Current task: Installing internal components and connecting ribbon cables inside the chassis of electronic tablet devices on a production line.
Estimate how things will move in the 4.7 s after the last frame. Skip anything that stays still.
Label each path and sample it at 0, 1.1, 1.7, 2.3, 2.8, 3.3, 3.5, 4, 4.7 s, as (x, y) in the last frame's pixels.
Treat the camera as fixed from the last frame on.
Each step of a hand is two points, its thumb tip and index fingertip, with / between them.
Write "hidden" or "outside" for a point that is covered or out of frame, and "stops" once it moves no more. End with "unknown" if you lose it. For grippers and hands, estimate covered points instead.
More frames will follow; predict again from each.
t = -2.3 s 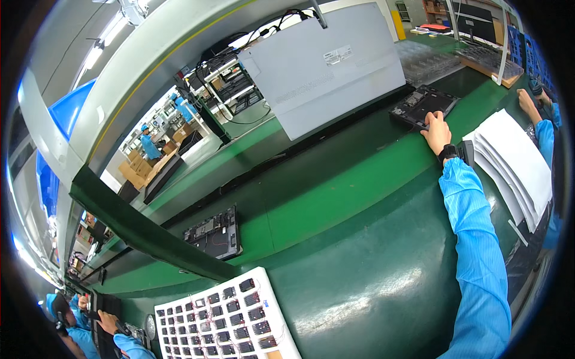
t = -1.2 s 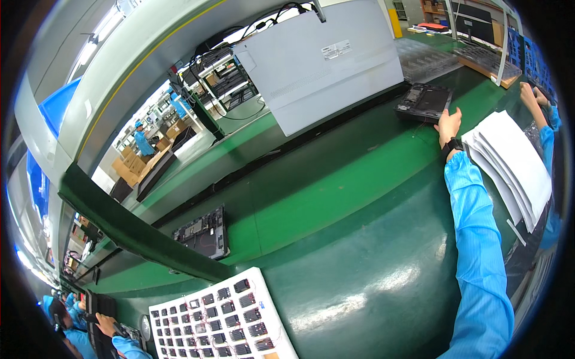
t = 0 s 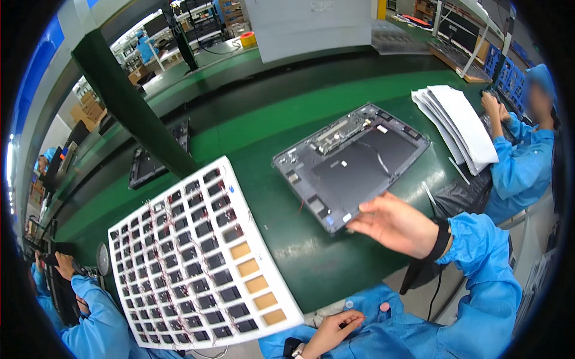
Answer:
dark gray tablet chassis: (351, 164) (360, 260) stops
tablet circuit board: (341, 133) (355, 234) (356, 232) (363, 240) stops
small black speaker module with wire: hidden (308, 309) (314, 302) (326, 304) (331, 298) (333, 296) (334, 295) (336, 296) (335, 301)
left hand: (361, 321)/(360, 320) (326, 291)/(328, 285) (329, 281)/(330, 280) (345, 280)/(346, 279) (350, 276)/(352, 277) stops
right hand: (361, 205)/(350, 188) (368, 248)/(357, 234) (362, 241)/(350, 224) (363, 248)/(362, 234) (364, 253)/(364, 238) stops

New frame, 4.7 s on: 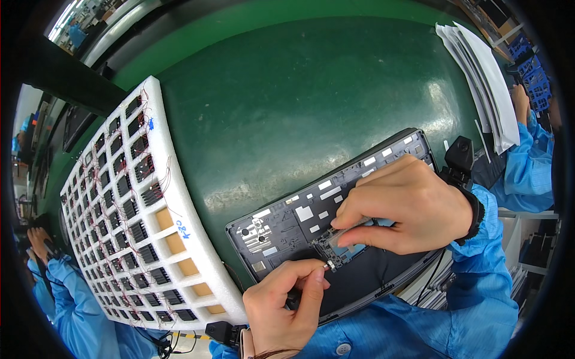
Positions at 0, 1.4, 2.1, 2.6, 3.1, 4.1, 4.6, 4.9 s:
tablet circuit board: (352, 237) (344, 243) (344, 243) (343, 242) (344, 243) (352, 227) (354, 213) (355, 214)
small black speaker module with wire: (293, 299) (295, 300) (294, 300) (293, 301) (294, 302) (273, 262) (262, 240) (262, 240)
left hand: (322, 269)/(321, 265) (315, 267)/(316, 265) (315, 265)/(315, 265) (315, 266)/(316, 264) (322, 268)/(322, 267) (296, 268)/(291, 244) (236, 300)/(233, 290) (241, 290)/(241, 295)

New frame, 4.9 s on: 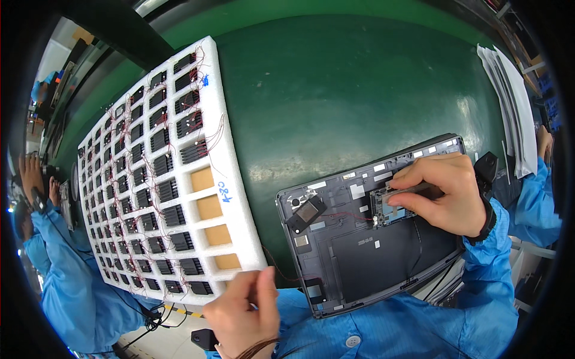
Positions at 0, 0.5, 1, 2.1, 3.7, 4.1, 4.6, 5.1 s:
tablet circuit board: (398, 202) (399, 205) (399, 216) (397, 219) stops
left hand: (268, 268)/(265, 275) (281, 267)/(272, 262) (337, 254)/(337, 249) (355, 257)/(361, 241) stops
right hand: (392, 201)/(401, 187) (393, 207)/(400, 191) (393, 216)/(398, 198) (392, 218)/(403, 200) (389, 224)/(395, 205) stops

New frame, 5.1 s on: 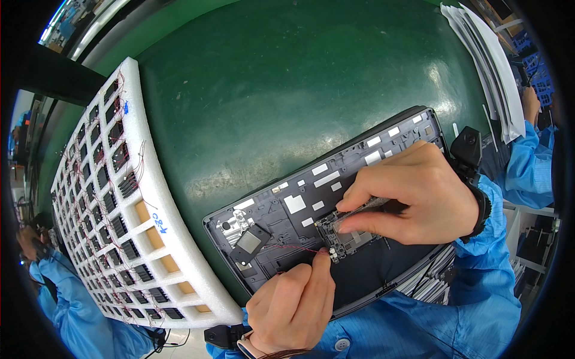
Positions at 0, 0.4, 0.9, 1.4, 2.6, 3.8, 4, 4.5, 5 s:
tablet circuit board: (356, 229) (355, 229) (354, 231) (355, 234) (352, 237) (347, 240) (347, 240) (339, 247) (337, 248)
right hand: (350, 231)/(353, 209) (348, 230)/(351, 209) (347, 233)/(355, 210) (350, 237)/(356, 214) (348, 239)/(354, 213) (348, 246)/(355, 220) (348, 245)/(355, 219) (343, 244)/(354, 223) (341, 246)/(355, 227)

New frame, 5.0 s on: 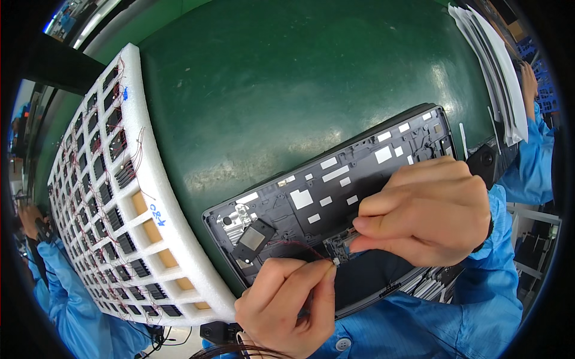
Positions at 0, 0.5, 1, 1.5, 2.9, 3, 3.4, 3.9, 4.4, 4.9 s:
tablet circuit board: (348, 245) (354, 208) (338, 203) (334, 201) (333, 200) (334, 200) (328, 202) (322, 209) (319, 208) (319, 204)
small black speaker module with wire: (252, 240) (254, 238) (254, 237) (255, 239) (266, 255) (266, 260) (269, 265) (253, 263) (260, 259) (261, 255)
left hand: (322, 267)/(325, 260) (294, 265)/(285, 239) (267, 270)/(262, 235) (277, 268)/(242, 233) (297, 262)/(261, 230) (298, 263)/(262, 232) (302, 268)/(265, 233) (313, 271)/(268, 234) (318, 271)/(287, 234) (326, 270)/(315, 231)
right hand: (351, 243)/(368, 222) (346, 221)/(347, 190) (361, 217)/(336, 182) (360, 218)/(336, 189) (359, 219)/(337, 195) (362, 218)/(340, 193) (352, 217)/(337, 193) (347, 223)/(332, 190) (350, 222)/(335, 194) (358, 218)/(339, 190)

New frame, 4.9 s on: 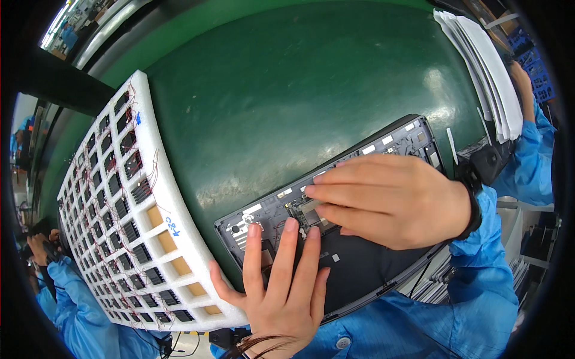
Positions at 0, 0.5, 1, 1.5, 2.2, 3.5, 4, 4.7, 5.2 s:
dark gray tablet chassis: (333, 225) (333, 225) (333, 225) (333, 225) (333, 225) (341, 221) (347, 213) (272, 53) outside
tablet circuit board: (314, 214) (341, 194) (342, 194) (344, 193) (342, 181) (343, 183) (349, 176) stops
left hand: (324, 272)/(312, 238) (325, 272)/(317, 234) (323, 271)/(314, 232) (326, 264)/(329, 226) (330, 252)/(332, 213) (299, 316)/(294, 304) (263, 332)/(252, 327) (255, 341)/(251, 340) (244, 324)/(234, 322)
right hand: (349, 224)/(330, 200) (403, 176)/(372, 139) (390, 167)/(364, 114) (411, 188)/(405, 170) (408, 199)/(377, 168) (352, 244)/(347, 177) (366, 297)/(356, 277) (310, 92)/(286, 84) (239, 14)/(224, 8)

